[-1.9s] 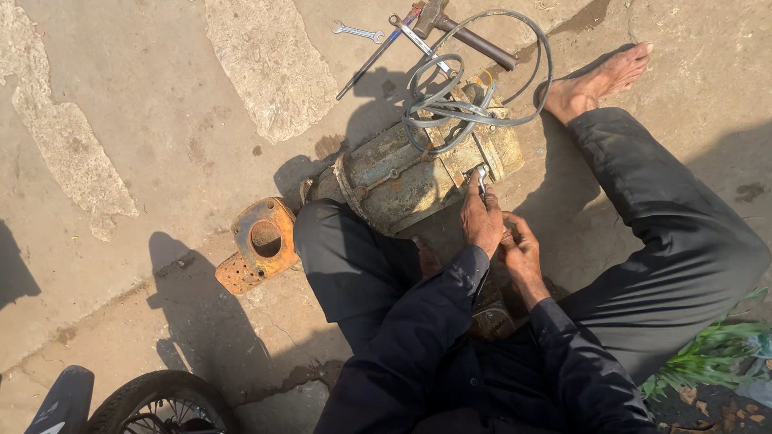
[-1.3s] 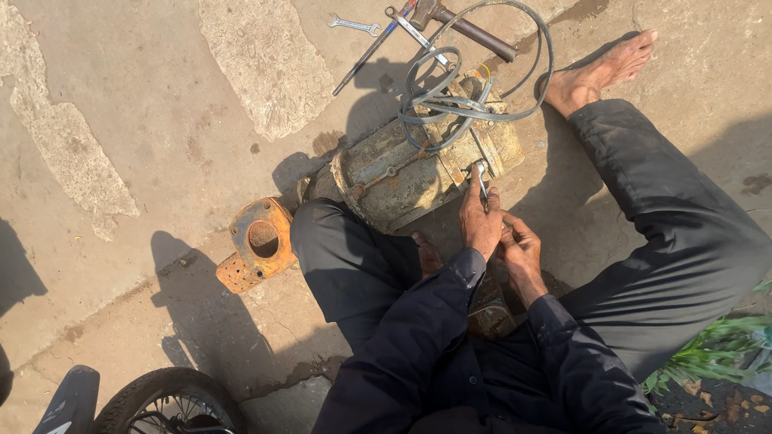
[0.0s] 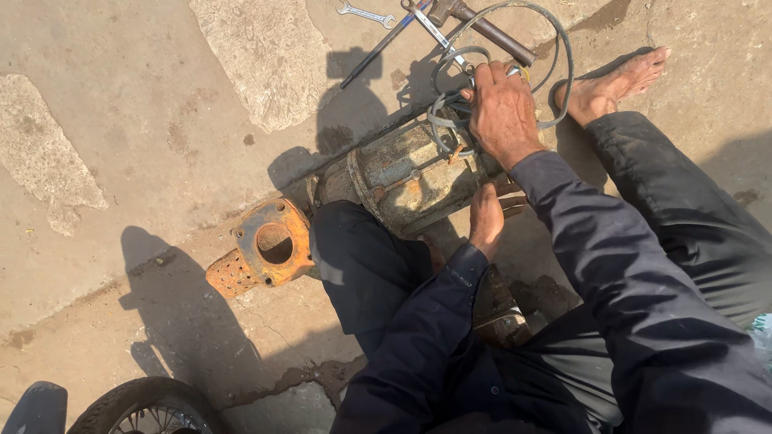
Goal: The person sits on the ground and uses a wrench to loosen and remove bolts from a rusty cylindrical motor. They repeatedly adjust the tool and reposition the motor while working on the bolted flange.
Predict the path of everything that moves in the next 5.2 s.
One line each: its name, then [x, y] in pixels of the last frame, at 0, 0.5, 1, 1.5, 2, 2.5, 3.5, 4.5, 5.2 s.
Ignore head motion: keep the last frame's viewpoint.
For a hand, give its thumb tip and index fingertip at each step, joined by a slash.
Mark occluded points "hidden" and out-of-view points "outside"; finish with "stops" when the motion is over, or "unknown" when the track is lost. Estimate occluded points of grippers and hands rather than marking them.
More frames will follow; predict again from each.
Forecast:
silver ring wrench: [489, 99] [484, 121] [493, 262] [504, 205] [503, 203] [524, 194] [473, 105] [518, 211] [507, 205]
left hand: [488, 178]/[508, 175] [470, 194]/[489, 192] [472, 203]/[479, 195] [507, 209]/[488, 181] [507, 208]/[490, 179] [504, 176]/[510, 173] [457, 157]/[485, 167] [515, 195]/[494, 173] [516, 196]/[490, 167]
right hand: [467, 91]/[485, 86] [453, 105]/[470, 99] [497, 285]/[499, 272] [511, 221]/[505, 205] [510, 221]/[501, 208] [521, 204]/[520, 190] [467, 87]/[485, 91] [527, 228]/[523, 219] [515, 215]/[507, 208]

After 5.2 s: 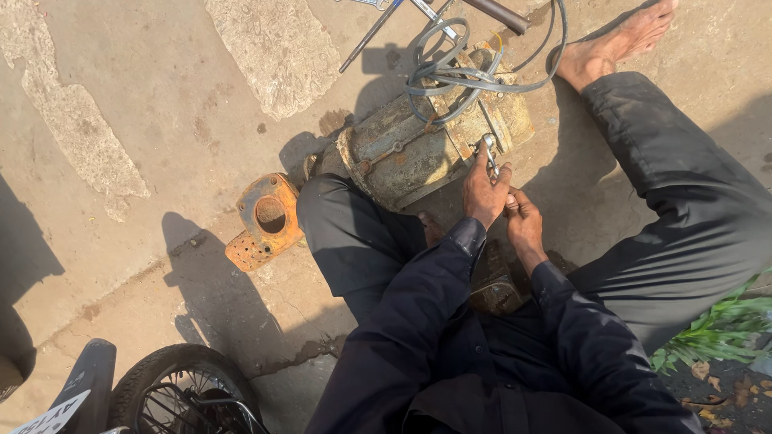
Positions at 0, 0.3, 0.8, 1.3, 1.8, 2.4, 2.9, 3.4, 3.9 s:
silver ring wrench: [498, 176] [510, 182] [464, 72] [466, 192] [494, 205] [497, 173] [501, 173] stops
left hand: [507, 167]/[482, 139] [514, 160]/[489, 138] [477, 158]/[498, 153] [455, 177]/[462, 171] [485, 168]/[486, 162] [463, 171]/[465, 160] [464, 155]/[480, 138] [469, 149]/[478, 138] [473, 146]/[483, 137]
right hand: [504, 186]/[499, 180] [509, 203]/[516, 190] [430, 62]/[464, 50] [443, 188]/[457, 179] [501, 227]/[498, 220] [507, 196]/[509, 177] [508, 195]/[512, 174] [504, 190]/[505, 168] [504, 179]/[506, 204]

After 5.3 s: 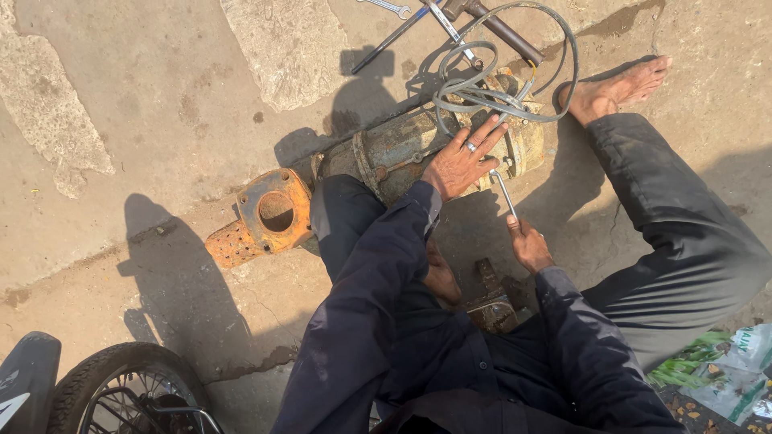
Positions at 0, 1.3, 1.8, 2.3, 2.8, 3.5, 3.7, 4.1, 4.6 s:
silver ring wrench: [507, 200] [499, 214] [499, 213] [498, 211] [499, 213] [496, 213] [493, 217] [493, 225] [492, 212]
left hand: [481, 166]/[486, 159] [473, 195]/[485, 157] [467, 195]/[475, 154] [467, 192]/[475, 153] [473, 184]/[476, 152] [509, 141]/[510, 105] [521, 150]/[522, 113] [517, 158]/[518, 122] [517, 152]/[516, 120]
right hand: [506, 208]/[511, 223] [495, 230]/[497, 245] [490, 235]/[496, 242] [488, 236]/[496, 240] [497, 231]/[494, 240] [513, 213]/[495, 241] [503, 221]/[497, 232] [508, 216]/[496, 225] [496, 185]/[488, 189]

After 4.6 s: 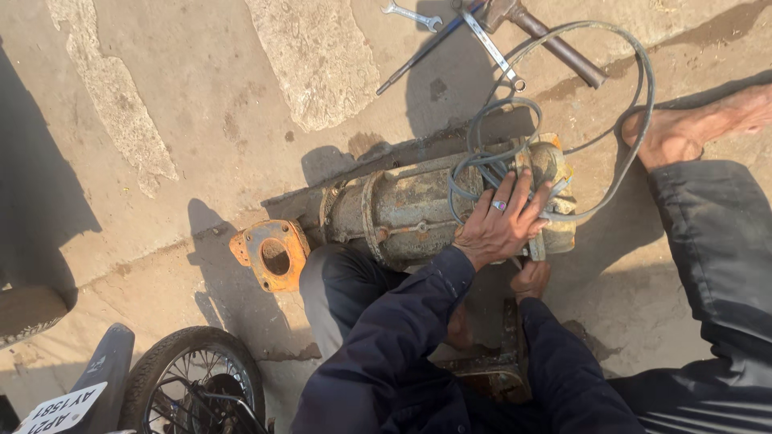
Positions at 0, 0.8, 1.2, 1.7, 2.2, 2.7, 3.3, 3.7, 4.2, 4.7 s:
silver ring wrench: [519, 264] [521, 249] [523, 245] [533, 241] [547, 267] [551, 227] [529, 250] [538, 264] [529, 238] [554, 280]
left hand: [545, 215]/[545, 178] [464, 245]/[459, 214] [455, 266]/[450, 239] [467, 267]/[465, 244] [481, 262]/[469, 224] [496, 265]/[463, 220] [514, 245]/[520, 232] [498, 242]/[520, 221] [460, 301]/[460, 276] [478, 293]/[474, 267]
right hand: [526, 236]/[519, 235] [520, 255]/[525, 249] [530, 261]/[529, 245] [525, 259]/[537, 244] [553, 286]/[566, 279] [567, 228]/[586, 229] [543, 271]/[551, 266] [524, 285]/[525, 278] [515, 252]/[519, 245] [555, 303]/[566, 289]

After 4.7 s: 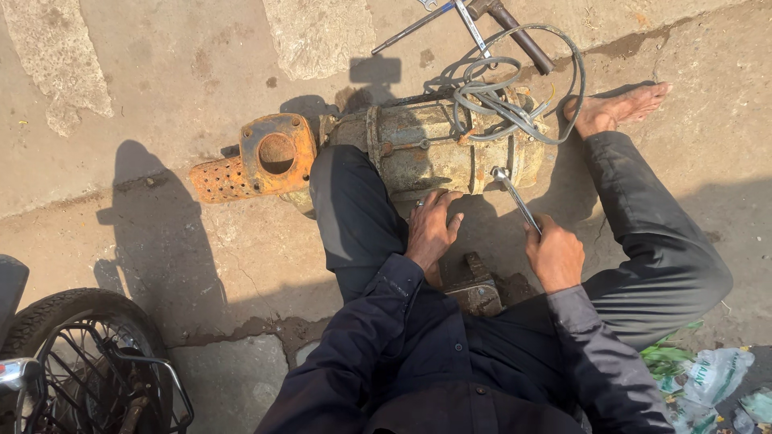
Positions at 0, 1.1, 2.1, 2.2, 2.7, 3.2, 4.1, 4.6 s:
silver ring wrench: [522, 206] [513, 145] [525, 171] [517, 161] [511, 153] [512, 185] [516, 196] [531, 198]
left hand: [460, 218]/[459, 193] [465, 218]/[462, 193] [463, 221]/[460, 199] [461, 220]/[458, 198] [464, 223]/[462, 200] [467, 224]/[466, 201] [478, 219]/[473, 218] [503, 240]/[491, 216]
right hand: [524, 223]/[530, 215] [516, 130]/[533, 133] [541, 175]/[554, 170] [531, 157]/[542, 145] [519, 144]/[537, 134] [524, 199]/[530, 204] [525, 210]/[536, 216] [549, 207]/[559, 214]

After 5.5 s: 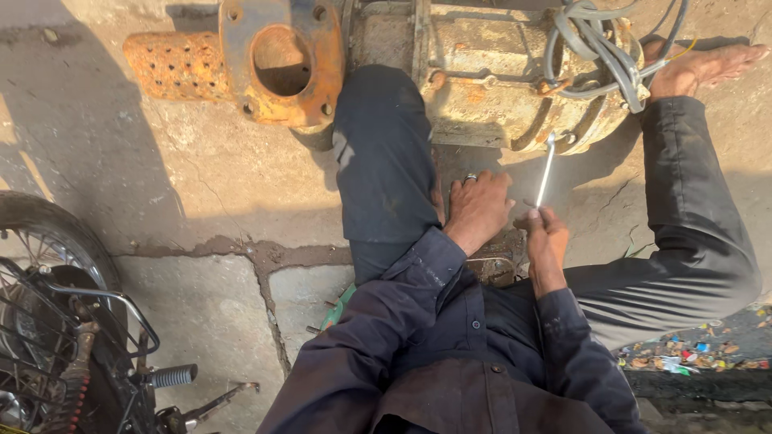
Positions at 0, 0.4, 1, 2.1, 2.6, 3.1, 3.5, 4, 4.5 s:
silver ring wrench: [544, 180] [527, 149] [539, 157] [556, 193] [531, 179] [541, 170] [529, 168] [531, 164] [530, 153]
left hand: [511, 205]/[505, 185] [477, 199]/[474, 179] [475, 194]/[472, 175] [544, 125]/[542, 121] [519, 138]/[539, 121] [546, 141]/[547, 122] [540, 140]/[539, 118] [534, 132]/[534, 114] [531, 135]/[540, 115]
right hand: [531, 208]/[526, 197] [515, 156]/[519, 150] [522, 170]/[520, 163] [547, 219]/[536, 209] [529, 207]/[512, 201] [539, 195]/[527, 186] [524, 190]/[522, 181] [535, 192]/[525, 183] [516, 172]/[516, 163]

